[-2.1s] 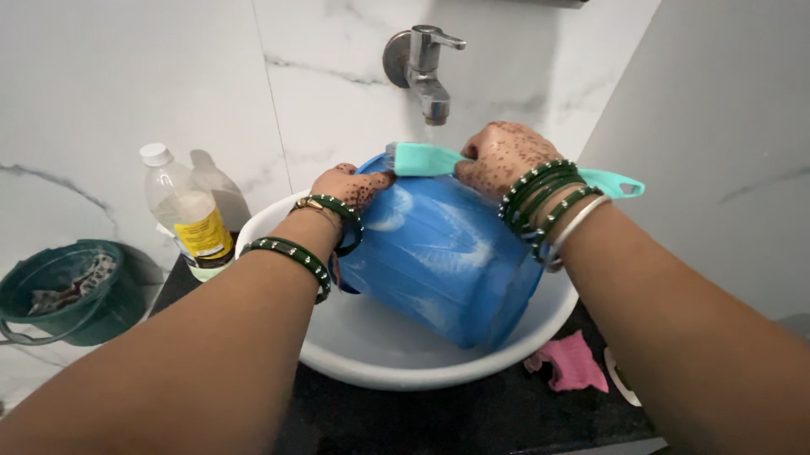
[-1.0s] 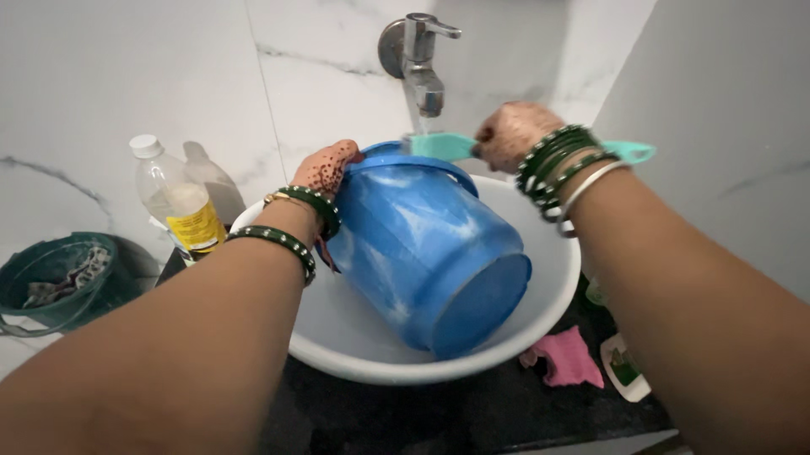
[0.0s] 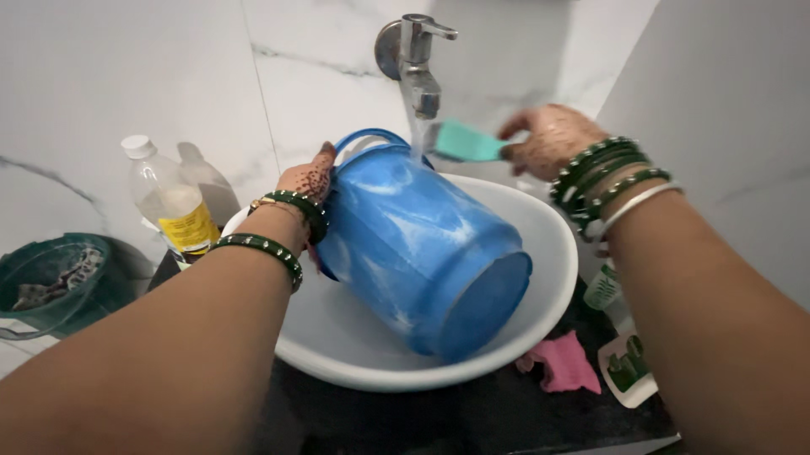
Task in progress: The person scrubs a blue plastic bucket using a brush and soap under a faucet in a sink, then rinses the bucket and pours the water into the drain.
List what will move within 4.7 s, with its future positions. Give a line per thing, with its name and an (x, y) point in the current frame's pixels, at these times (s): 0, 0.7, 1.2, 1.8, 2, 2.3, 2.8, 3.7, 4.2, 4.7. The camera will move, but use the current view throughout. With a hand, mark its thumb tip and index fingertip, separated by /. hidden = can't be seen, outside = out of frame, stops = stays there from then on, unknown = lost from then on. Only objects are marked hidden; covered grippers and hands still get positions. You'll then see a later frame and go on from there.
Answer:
blue plastic bucket: (420, 246) (440, 245) (435, 237) (437, 247) (443, 249) (445, 250) (439, 244) (445, 242) (445, 245) (432, 254)
turquoise scrub brush: (529, 152) (501, 140) (520, 150) (480, 172) (473, 177) (461, 182) (453, 209) (460, 225) (467, 192) (424, 204)
left hand: (327, 145)/(323, 179) (355, 126)/(343, 159) (394, 109)/(367, 150) (389, 127)/(373, 146) (378, 144)/(384, 134) (374, 151)/(376, 138) (364, 163)/(364, 148) (364, 169)/(359, 158) (361, 188)/(370, 185) (364, 220)/(353, 211)
right hand: (499, 155)/(500, 147) (492, 153)/(478, 128) (507, 167)/(486, 142) (456, 139)/(451, 156) (441, 155)/(433, 166) (436, 148)/(430, 166) (424, 196)/(420, 195) (431, 206)/(421, 203) (446, 178)/(443, 186) (402, 184)/(403, 197)

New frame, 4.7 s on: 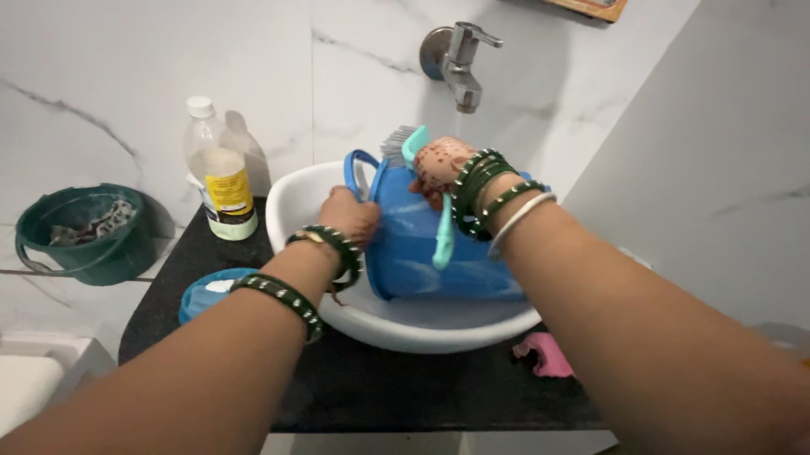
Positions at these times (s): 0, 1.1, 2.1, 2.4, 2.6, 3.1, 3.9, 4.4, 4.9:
blue plastic bucket: (437, 238) (446, 229) (455, 224) (456, 230) (449, 224) (457, 224) (455, 226) (468, 228) (466, 227)
turquoise scrub brush: (434, 187) (446, 190) (476, 164) (478, 171) (528, 173) (528, 144) (551, 151) (533, 139) (532, 145)
left hand: (373, 198)/(362, 188) (373, 228)/(375, 190) (386, 206)/(382, 178) (385, 200)/(382, 197) (375, 203)/(371, 206) (392, 178)/(398, 155) (395, 161)/(391, 144) (432, 161)/(402, 146) (425, 164)/(403, 152)
right hand: (414, 165)/(414, 178) (429, 164)/(423, 163) (473, 129)/(459, 142) (459, 162)/(455, 166) (502, 155)/(495, 159) (525, 147)/(481, 136) (523, 150)/(504, 143) (526, 146)/(496, 139) (538, 150)/(493, 141)

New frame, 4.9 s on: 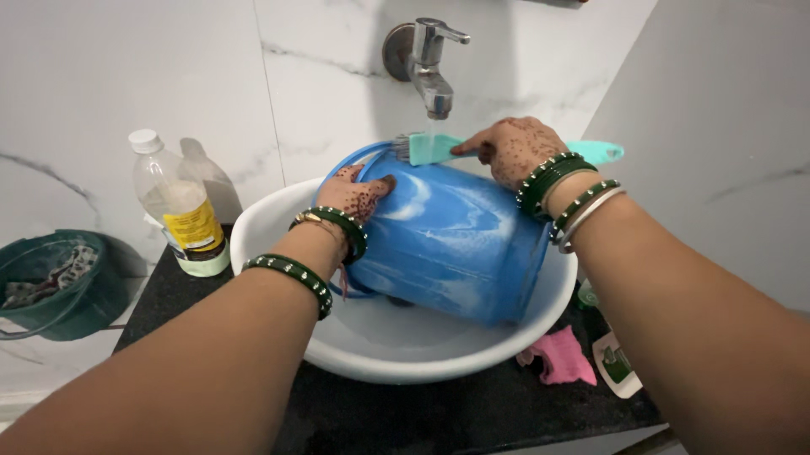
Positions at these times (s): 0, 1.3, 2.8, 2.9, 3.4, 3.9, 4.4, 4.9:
blue plastic bucket: (440, 238) (441, 232) (433, 234) (435, 233) (457, 237) (457, 237) (433, 243) (405, 216)
turquoise scrub brush: (494, 150) (484, 147) (447, 151) (452, 152) (505, 144) (491, 143) (478, 165) (540, 274)
left hand: (391, 180)/(370, 169) (366, 188)/(367, 181) (410, 179)/(358, 168) (412, 180)/(362, 169) (377, 197)/(362, 174) (367, 201)/(360, 179) (334, 185)/(311, 229) (303, 182)/(295, 231)
right hand: (500, 155)/(456, 150) (470, 155)/(428, 153) (445, 156)/(420, 147) (451, 154)/(426, 147) (503, 151)/(456, 135) (479, 150)/(447, 144) (478, 166)/(445, 160) (482, 249)/(485, 245)

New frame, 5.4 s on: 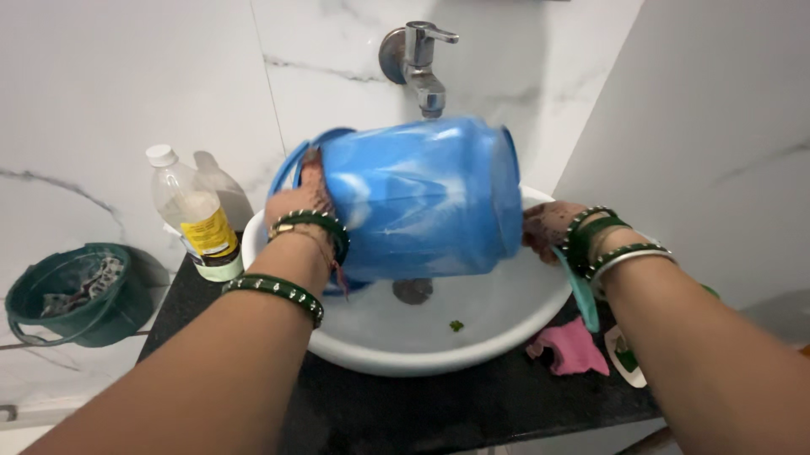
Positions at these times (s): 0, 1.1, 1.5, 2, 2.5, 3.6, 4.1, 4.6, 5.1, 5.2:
blue plastic bucket: (405, 202) (370, 205) (401, 223) (413, 222) (420, 183) (410, 200) (423, 202) (428, 195) stops
turquoise scrub brush: (557, 250) (534, 229) (551, 187) (534, 216) (528, 170) (442, 245) (440, 219) (446, 231) (436, 243) (410, 218)
left hand: (319, 147)/(311, 202) (372, 139)/(355, 136) (427, 213)/(434, 193) (433, 213)/(449, 193) (344, 119)/(324, 148) (350, 181)/(332, 178) (349, 195)/(345, 193) (356, 185)/(347, 182) (360, 182)/(350, 181) (362, 180)/(352, 182)
right hand: (521, 237)/(516, 238) (514, 225)/(508, 203) (537, 185)/(523, 169) (493, 170)/(490, 196) (505, 158)/(505, 180) (462, 245)/(441, 239) (451, 224)/(444, 219) (455, 228)/(456, 222) (442, 230)/(445, 226) (425, 239)/(425, 228)

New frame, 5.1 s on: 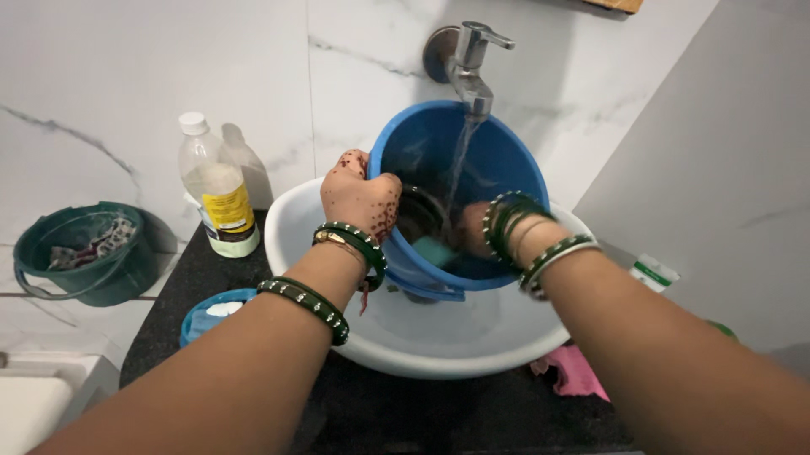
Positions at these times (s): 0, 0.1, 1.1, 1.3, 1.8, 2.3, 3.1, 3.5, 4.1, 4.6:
blue plastic bucket: (456, 200) (455, 200) (453, 205) (449, 203) (450, 205) (422, 209) (449, 211) (447, 206) (467, 206) (446, 201)
turquoise scrub brush: (449, 250) (427, 221) (443, 218) (446, 218) (457, 212) (513, 174) (481, 193) (467, 200) (465, 174) (465, 246)
left hand: (387, 178)/(376, 176) (389, 177)/(378, 178) (389, 175)/(378, 167) (395, 171)/(387, 163) (394, 166)/(392, 152) (386, 151)/(376, 140) (384, 167)/(378, 164) (381, 179)/(372, 172) (407, 181)/(392, 171) (392, 163)/(383, 156)
right hand: (458, 239)/(460, 234) (440, 245)/(440, 234) (434, 223)/(436, 216) (463, 222)/(456, 221) (472, 223)/(458, 219) (511, 181)/(492, 178) (463, 250)/(456, 246) (475, 211)/(454, 195) (486, 186)/(484, 184) (431, 229)/(420, 221)

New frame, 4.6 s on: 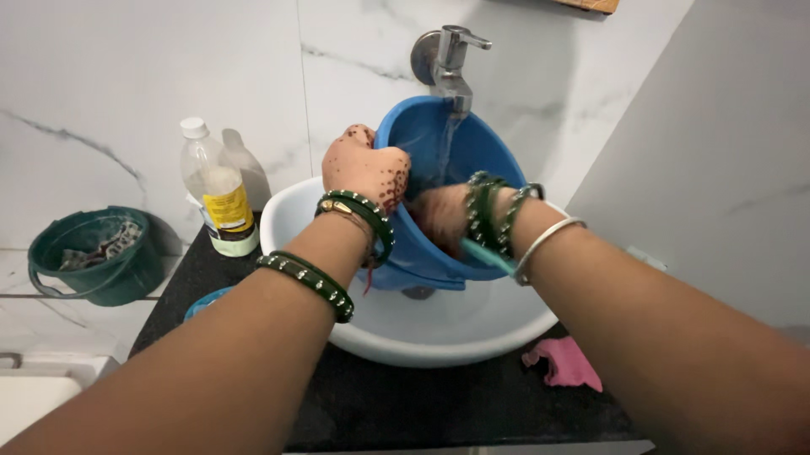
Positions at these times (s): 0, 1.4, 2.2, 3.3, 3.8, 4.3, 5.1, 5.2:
blue plastic bucket: (443, 197) (378, 168) (292, 140) (271, 118) (282, 123) (277, 132) (269, 99) (273, 97)
turquoise scrub brush: (466, 243) (517, 196) (440, 245) (475, 94) (460, 78) (453, 100) (464, 113) (468, 121)
chrome faucet handle: (467, 37) (467, 37) (467, 37) (461, 54) stops
left hand: (390, 162)/(382, 157) (374, 31)/(353, 47) (365, 96)/(358, 70) (321, 82)/(307, 56) (329, 88)/(315, 61) (328, 99)/(319, 77) (335, 125)/(339, 110) (340, 130)/(346, 116)
right hand: (431, 227)/(421, 220) (525, 197)/(510, 185) (425, 243)/(411, 233) (471, 104)/(472, 100) (458, 87)/(458, 83) (456, 111)/(454, 116) (471, 126)/(462, 124) (474, 134)/(468, 128)

